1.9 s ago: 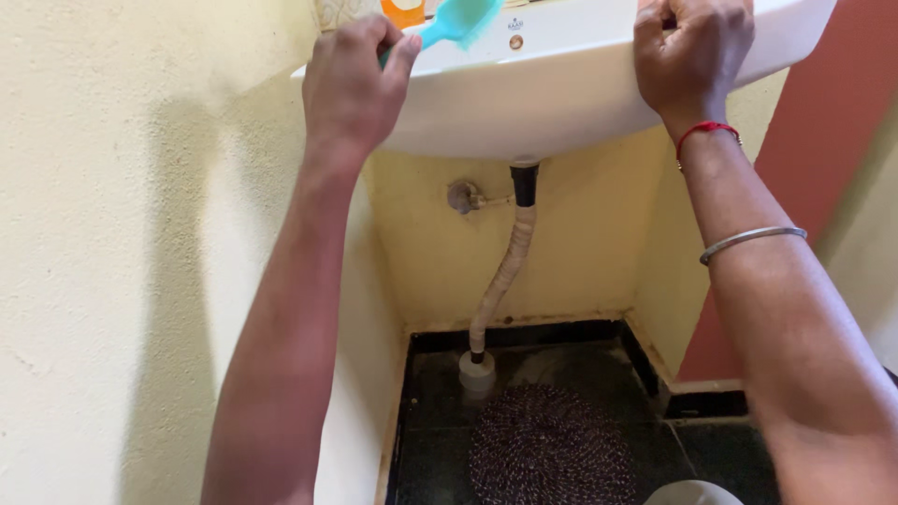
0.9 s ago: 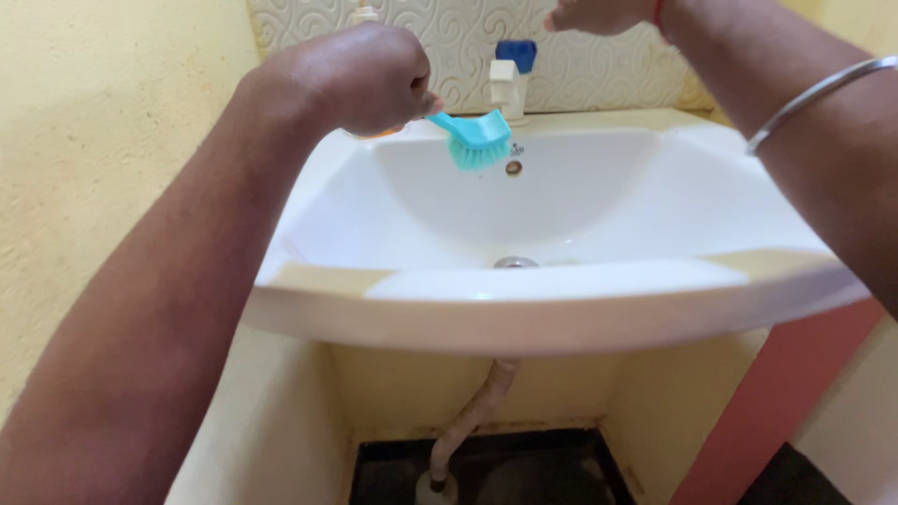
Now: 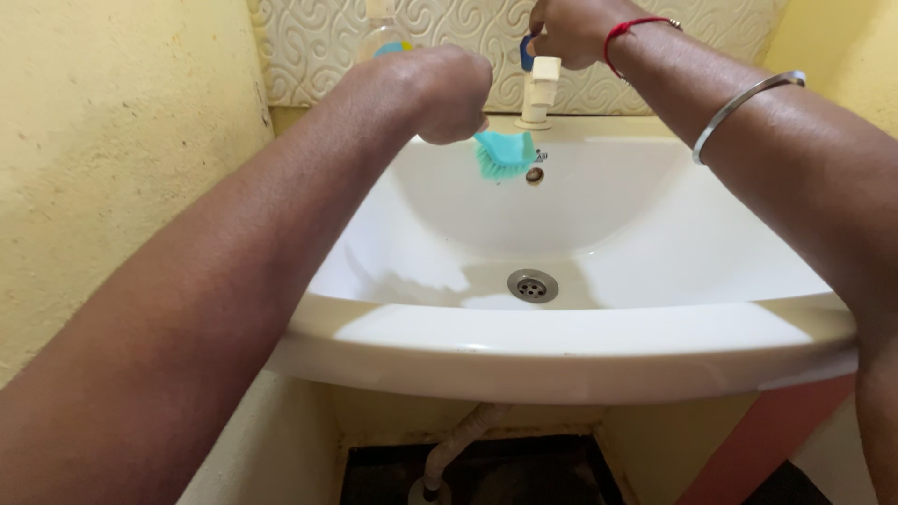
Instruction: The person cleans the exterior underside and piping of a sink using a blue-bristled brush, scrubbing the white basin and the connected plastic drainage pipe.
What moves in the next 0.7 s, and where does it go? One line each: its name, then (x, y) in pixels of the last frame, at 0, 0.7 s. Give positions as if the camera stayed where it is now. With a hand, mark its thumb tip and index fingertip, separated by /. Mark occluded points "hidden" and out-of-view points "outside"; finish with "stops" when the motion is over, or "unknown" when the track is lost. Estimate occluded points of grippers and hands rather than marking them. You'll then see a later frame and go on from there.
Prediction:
left hand: (476, 124)/(461, 109) (474, 124)/(492, 105)
right hand: (530, 50)/(534, 34) (529, 64)/(505, 46)

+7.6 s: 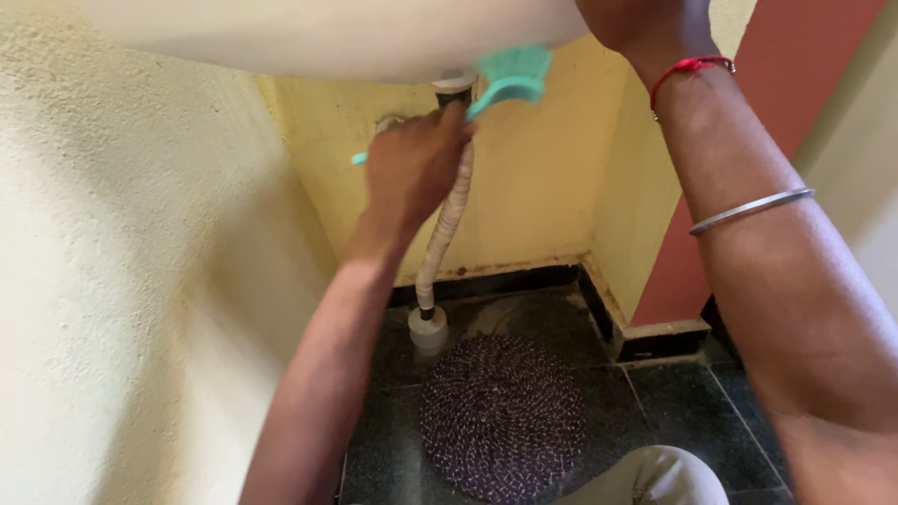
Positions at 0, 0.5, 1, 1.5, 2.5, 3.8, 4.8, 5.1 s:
turquoise scrub brush: (480, 102) (391, 108) (432, 103) (460, 98) (455, 126) (445, 112) (391, 117) (397, 119)
left hand: (470, 124)/(450, 125) (393, 135)/(377, 128) (430, 133)/(439, 131) (462, 122)/(467, 114) (419, 383)/(386, 347) (416, 374)/(374, 349) stops

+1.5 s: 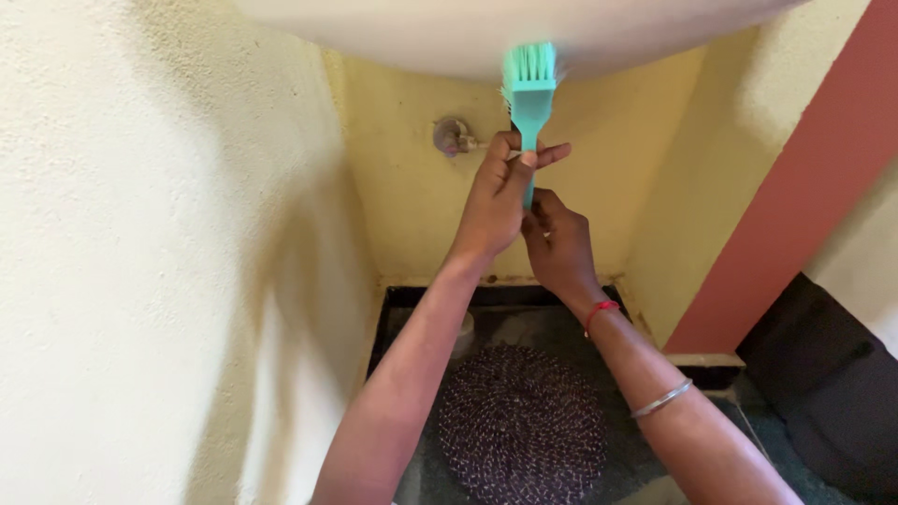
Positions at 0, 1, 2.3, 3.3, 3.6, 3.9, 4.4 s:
turquoise scrub brush: (529, 129) (517, 153) (508, 139) (460, 139) (466, 141) (474, 138) (438, 135)
left hand: (530, 150)/(533, 144) (439, 391)/(411, 351) (437, 382)/(399, 352) stops
right hand: (522, 213)/(523, 193) (521, 205)/(520, 197) (534, 176)/(533, 164) (510, 184)/(517, 174) (514, 181)/(523, 172) (518, 183)/(525, 174) (488, 182)/(496, 176)

